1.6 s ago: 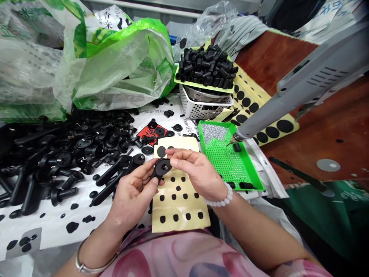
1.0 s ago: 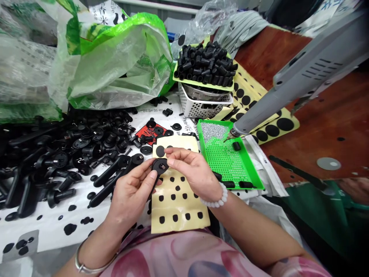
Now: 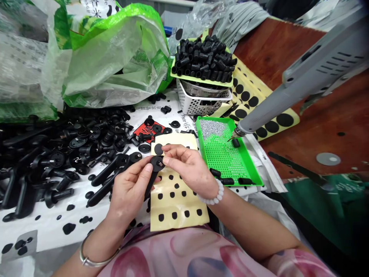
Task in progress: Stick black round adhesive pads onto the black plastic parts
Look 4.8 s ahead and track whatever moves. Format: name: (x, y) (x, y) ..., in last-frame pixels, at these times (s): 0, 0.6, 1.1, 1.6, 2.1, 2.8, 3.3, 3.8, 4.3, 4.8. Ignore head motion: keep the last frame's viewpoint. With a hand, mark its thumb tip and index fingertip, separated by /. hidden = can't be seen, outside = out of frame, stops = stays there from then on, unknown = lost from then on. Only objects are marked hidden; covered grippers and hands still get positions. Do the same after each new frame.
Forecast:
black plastic handle with round base: (152, 175) (156, 170) (156, 173) (156, 173) (155, 172) (155, 170) (158, 171) (154, 175) (117, 166) (119, 160)
black round adhesive pad: (158, 163) (165, 165) (163, 169) (162, 169) (159, 167) (159, 165) (161, 168) (156, 172) (120, 160) (122, 156)
pair of black plastic handles: (112, 175) (112, 175) (112, 175) (112, 175) (112, 175) (112, 175) (112, 175) (112, 175) (125, 176) (127, 173)
left hand: (155, 164)/(152, 157) (163, 173)/(155, 156) (163, 178)/(157, 158) (162, 176)/(157, 159) (160, 172)/(154, 159) (159, 170)/(154, 158) (161, 169)/(157, 159) (151, 172)/(152, 164) (129, 185)/(112, 151) (129, 178)/(116, 145)
right hand: (163, 159)/(164, 161) (171, 159)/(173, 163) (168, 161)/(170, 166) (167, 163)/(170, 167) (165, 162)/(167, 166) (168, 159)/(166, 162) (162, 161)/(168, 155) (160, 176)/(158, 166) (158, 184)/(153, 180) (156, 176)/(150, 171)

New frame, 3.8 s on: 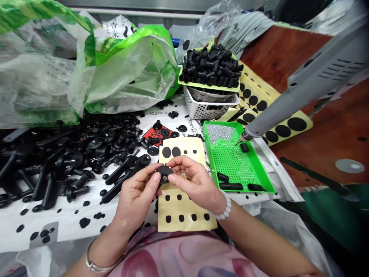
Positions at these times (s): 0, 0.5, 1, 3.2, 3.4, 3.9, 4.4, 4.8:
black plastic handle with round base: (162, 176) (128, 167) (130, 161) hidden hidden hidden hidden hidden
black round adhesive pad: (164, 174) (131, 162) (133, 158) hidden hidden hidden hidden hidden
pair of black plastic handles: (123, 174) (135, 176) (137, 174) hidden hidden hidden hidden hidden
yellow adhesive pad backing sheet: (184, 198) (184, 198) (184, 198) (184, 198) (184, 198) (184, 198) (176, 188) (182, 191)
left hand: (159, 173)/(160, 167) (138, 186)/(124, 153) (138, 179)/(128, 148) (110, 203)/(107, 189) (162, 165)/(160, 151) (171, 168)/(169, 150) (152, 158)/(155, 150) (156, 162)/(156, 159)
right hand: (168, 178)/(166, 168) (165, 185)/(161, 182) (164, 178)/(158, 173) (179, 156)/(175, 151) (178, 150)/(176, 149) (176, 152)/(176, 154) (182, 156)/(181, 145) (192, 145)/(187, 146)

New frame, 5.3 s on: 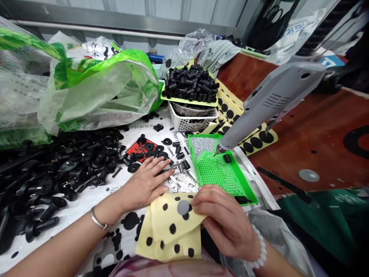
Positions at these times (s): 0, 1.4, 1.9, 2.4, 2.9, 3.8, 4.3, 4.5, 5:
yellow adhesive pad backing sheet: (171, 226) (135, 220) (126, 223) (119, 214) (152, 224) (153, 219) stops
black round adhesive pad: (157, 172) (157, 172) (157, 172) (157, 172) (157, 172) (157, 172) (138, 184) stops
left hand: (167, 187)/(174, 171) (118, 183)/(121, 175) (128, 175)/(128, 173) (107, 173)/(111, 167) (125, 185)/(125, 167) (142, 195)/(139, 175) stops
right hand: (207, 217)/(195, 218) (149, 157)/(150, 162) (159, 158)/(158, 159) (138, 197)/(145, 177) (169, 189)/(169, 178) (144, 178)/(141, 178) (142, 176)/(142, 176) (141, 174)/(143, 175) (146, 181)/(147, 182)

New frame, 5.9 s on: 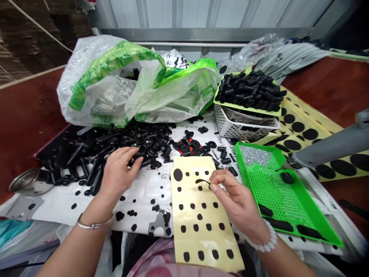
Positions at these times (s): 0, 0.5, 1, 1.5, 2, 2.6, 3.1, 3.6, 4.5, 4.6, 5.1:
black round adhesive pad: (203, 182) (223, 186) (211, 198) (212, 187) (231, 184) (226, 192) (222, 192) (220, 192) (211, 196) (209, 191) (208, 191)
black plastic handle with round base: hidden hidden hidden (135, 146) (201, 181) (199, 189) (201, 192) (202, 193) (197, 179) stops
left hand: (142, 156)/(139, 149) (87, 145)/(85, 142) (121, 131)/(117, 128) (150, 148)/(143, 139) (211, 190)/(207, 170) (216, 203)/(211, 172) (219, 204)/(210, 175) (218, 202)/(214, 177) (216, 187)/(203, 167) (212, 183)/(200, 166) (210, 183)/(200, 171)
right hand: (212, 184)/(213, 189) (232, 191)/(230, 189) (223, 204)/(220, 204) (220, 186)/(220, 193) (232, 181)/(237, 185) (228, 186)/(231, 191) (226, 188)/(224, 188) (225, 189)/(226, 190) (212, 191)/(215, 194) (211, 188)/(211, 183) (212, 188)/(212, 189)

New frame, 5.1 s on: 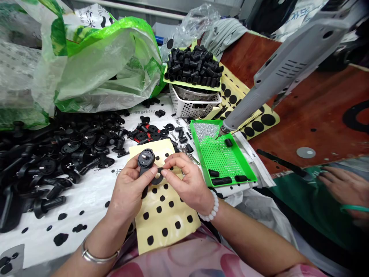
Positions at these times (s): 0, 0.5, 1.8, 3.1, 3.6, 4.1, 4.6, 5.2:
black round adhesive pad: (157, 176) (160, 175) (163, 165) (159, 167) (151, 172) (150, 173) (147, 175) (105, 175)
black plastic handle with round base: (145, 166) (145, 163) (157, 172) (153, 178) (145, 186) (146, 186) (143, 187) (101, 188)
left hand: (160, 167)/(152, 157) (153, 160)/(150, 149) (166, 177)/(162, 155) (159, 169)/(158, 159) (147, 170)/(152, 164) (149, 174)/(149, 164) (146, 178)/(145, 167) (103, 175)/(105, 166)
right hand: (164, 171)/(164, 172) (172, 173)/(170, 177) (171, 161)/(171, 165) (168, 162)/(168, 166) (160, 166)/(159, 171) (159, 168)/(159, 172) (149, 166)/(151, 167) (161, 166)/(158, 161)

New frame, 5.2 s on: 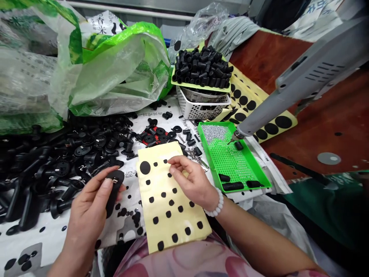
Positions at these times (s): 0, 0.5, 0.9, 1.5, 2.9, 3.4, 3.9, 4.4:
black plastic handle with round base: (112, 191) (113, 182) hidden hidden hidden hidden hidden hidden
black round adhesive pad: (145, 168) (145, 168) (145, 168) (143, 169) (161, 175) (162, 138) (160, 149) (158, 149)
black plastic handle with round base: hidden hidden hidden hidden hidden (141, 170) (152, 176) (147, 184)
left hand: (114, 179)/(115, 169) (121, 179)/(112, 164) (143, 179)/(140, 166) (143, 178)/(140, 166) unknown
right hand: (171, 170)/(167, 165) (148, 169)/(148, 164) (145, 168)/(147, 166) (145, 165)/(146, 167) (173, 175)/(173, 179) (159, 179)/(165, 145) (164, 180)/(158, 158) (159, 195)/(160, 157)

